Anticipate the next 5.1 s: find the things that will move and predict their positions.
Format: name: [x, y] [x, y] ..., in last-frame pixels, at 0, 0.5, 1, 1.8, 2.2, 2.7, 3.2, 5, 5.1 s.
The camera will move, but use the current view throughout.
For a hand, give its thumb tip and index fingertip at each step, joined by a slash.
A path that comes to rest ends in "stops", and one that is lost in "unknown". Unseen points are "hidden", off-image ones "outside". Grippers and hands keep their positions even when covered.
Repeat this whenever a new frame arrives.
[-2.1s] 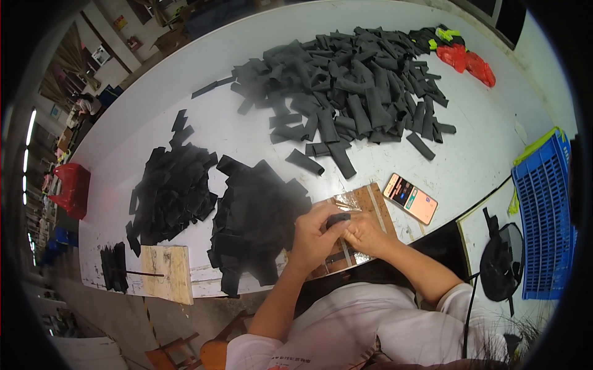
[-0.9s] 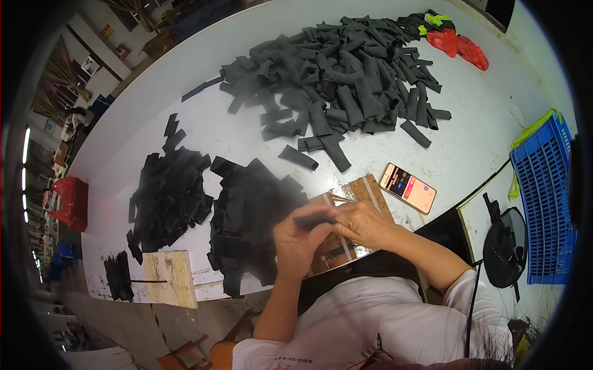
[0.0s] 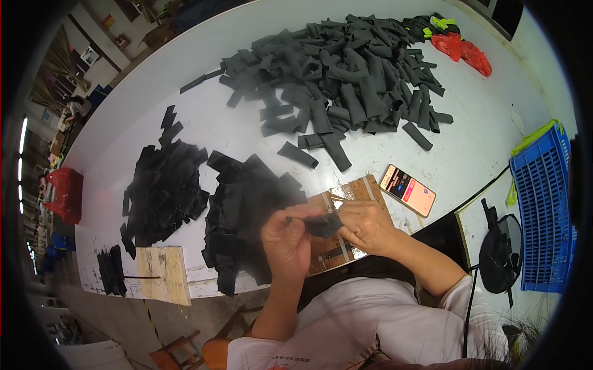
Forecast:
dark gray fabric sleeve: [322, 225] [317, 224] [331, 204] [407, 141] stops
dark gray fabric sleeve: hidden hidden hidden hidden [317, 245] [342, 249] [342, 243] [318, 244] [318, 244]
left hand: [298, 223]/[306, 216] [289, 219]/[301, 214] [304, 217]/[310, 214] [268, 187]/[267, 185] [305, 236]/[299, 232] [316, 244]/[309, 236] [330, 254]/[332, 249] [297, 252]/[297, 251] [299, 252]/[297, 251]
right hand: [328, 230]/[335, 225] [326, 231]/[333, 225] [332, 218]/[339, 215] [353, 233]/[351, 243] [329, 273]/[331, 243] [342, 251]/[348, 246] [355, 252]/[355, 250] [398, 218]/[422, 192] [398, 218]/[422, 192]

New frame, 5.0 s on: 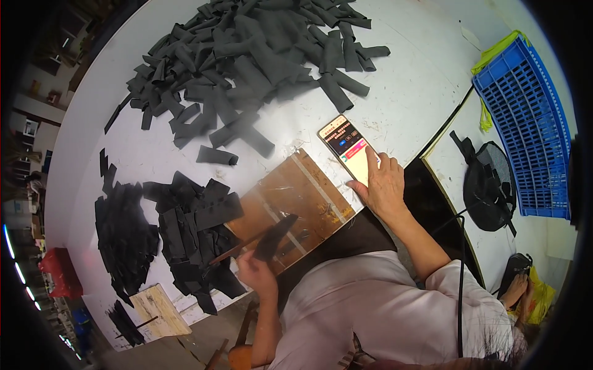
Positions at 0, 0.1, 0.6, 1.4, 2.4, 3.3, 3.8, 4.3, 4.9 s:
dark gray fabric sleeve: [274, 238] [274, 238] [279, 238] [274, 250] [287, 238] [264, 259] [252, 297] [240, 237] [251, 233]
left hand: [256, 254]/[256, 253] [257, 253]/[256, 253] [264, 258]/[264, 256] [277, 260]/[272, 259] [281, 245]/[276, 239] [272, 273]/[264, 267] [230, 299]/[232, 266] [225, 228]/[223, 212] [237, 239]/[222, 219]
right hand: [352, 184]/[371, 147] [351, 185]/[371, 148] [323, 243]/[326, 220] [298, 264]/[287, 256] [286, 244]/[294, 247] [275, 264]/[276, 260] [248, 290]/[259, 284] [230, 223]/[245, 234] [247, 221]/[259, 226]

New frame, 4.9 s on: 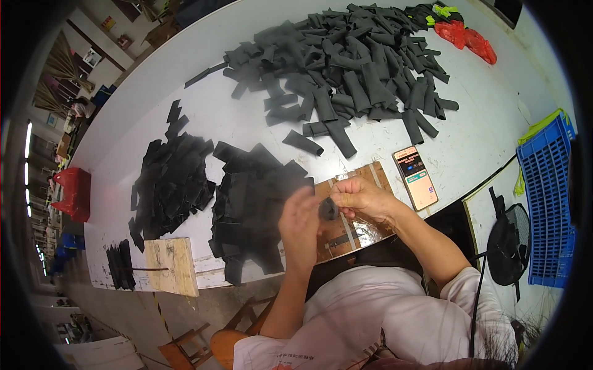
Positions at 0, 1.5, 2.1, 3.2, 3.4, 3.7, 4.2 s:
dark gray fabric sleeve: [328, 209] [319, 206] [323, 184] hidden hidden hidden hidden
left hand: [316, 210]/[308, 189] [293, 209]/[304, 200] [299, 192]/[302, 187] [343, 266]/[342, 261] [323, 250]/[327, 246] [329, 246]/[337, 250] [329, 250]/[331, 253]
right hand: [331, 197]/[336, 206] [338, 214]/[343, 205] [337, 191]/[344, 196] [339, 238]/[337, 236] [351, 238]/[352, 231] [359, 240]/[353, 234] [355, 249]/[350, 239]

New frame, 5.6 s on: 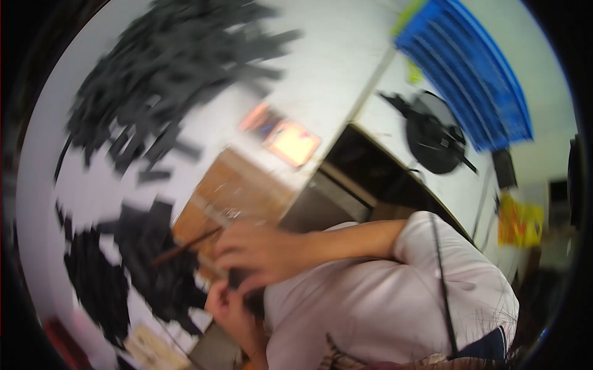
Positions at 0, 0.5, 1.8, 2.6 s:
dark gray fabric sleeve: [245, 287] hidden [243, 252] [234, 252]
left hand: [234, 285]/[230, 282] [234, 273]/[229, 273] [242, 267]/[234, 261] [240, 265]/[225, 254]
right hand: [247, 290]/[229, 267] [242, 274]/[244, 265] [250, 274]/[243, 255] [248, 249]/[242, 245]

